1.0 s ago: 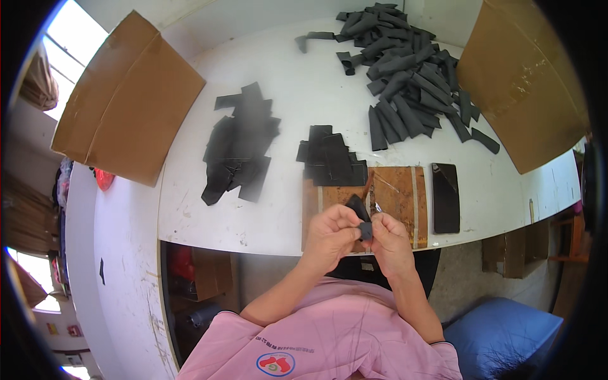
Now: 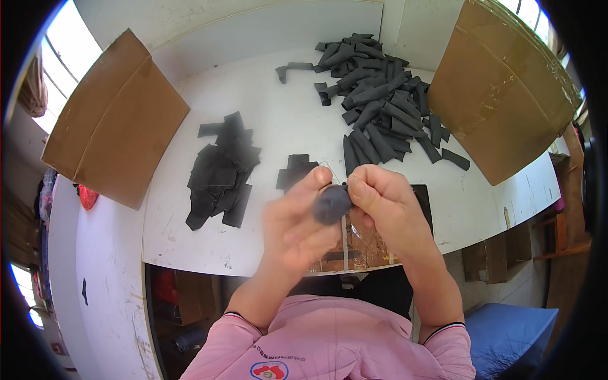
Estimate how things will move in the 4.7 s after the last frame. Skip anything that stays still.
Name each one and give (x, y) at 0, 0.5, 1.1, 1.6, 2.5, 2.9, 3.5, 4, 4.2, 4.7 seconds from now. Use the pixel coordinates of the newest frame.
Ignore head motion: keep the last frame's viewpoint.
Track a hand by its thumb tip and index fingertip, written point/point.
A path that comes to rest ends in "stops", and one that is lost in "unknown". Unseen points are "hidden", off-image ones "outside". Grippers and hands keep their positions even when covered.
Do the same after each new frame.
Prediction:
black fabric sleeve: (332, 203) (330, 188) (347, 218) (342, 210) (333, 198) (334, 203) (342, 208) (347, 208) (338, 209) (352, 213)
left hand: (305, 195)/(312, 191) (307, 182)/(309, 173) (332, 217)/(335, 203) (327, 207)/(336, 201) (330, 205)/(327, 202) (339, 206)/(339, 190) (344, 213)/(342, 205) (355, 213)/(354, 209) (338, 206)/(348, 207) (362, 220)/(357, 218)
right hand: (351, 187)/(351, 201) (338, 183)/(339, 200) (348, 204)/(349, 217) (346, 198)/(343, 212) (339, 216)/(353, 217) (333, 220)/(345, 217) (336, 222)/(338, 211) (335, 223)/(340, 218) (331, 226)/(338, 218) (340, 226)/(345, 223)

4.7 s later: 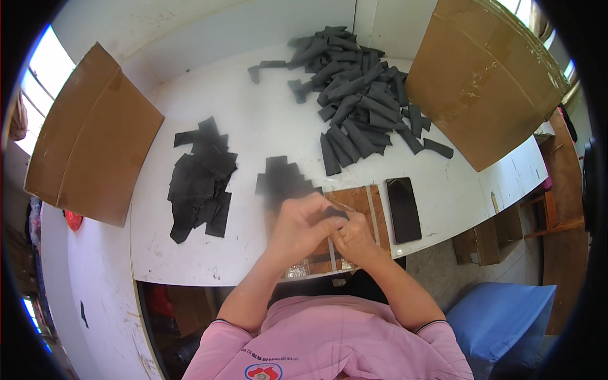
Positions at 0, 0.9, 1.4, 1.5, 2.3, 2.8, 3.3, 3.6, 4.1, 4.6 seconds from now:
black fabric sleeve: (333, 214) (309, 213) (313, 208) (311, 209) (300, 109) stops
black fabric sleeve: hidden hidden hidden hidden (304, 200) (304, 227) (308, 242) (307, 242) (305, 243) (306, 238)
left hand: (343, 222)/(338, 220) (286, 206)/(296, 198) (313, 206)/(309, 201) (308, 206)/(305, 198) (289, 201)/(286, 202) (306, 240)/(307, 241) (296, 234)/(301, 237) (298, 238)/(300, 239) (301, 241)/(301, 243) (306, 244)/(305, 247)
right hand: (322, 228)/(327, 224) (315, 227)/(326, 226) (315, 230)/(327, 224) (315, 231)/(331, 225) (323, 247)/(328, 250) (310, 252)/(318, 237) (317, 244)/(313, 243) (314, 246)/(311, 244) (312, 248)/(309, 247) (310, 248)/(311, 242)

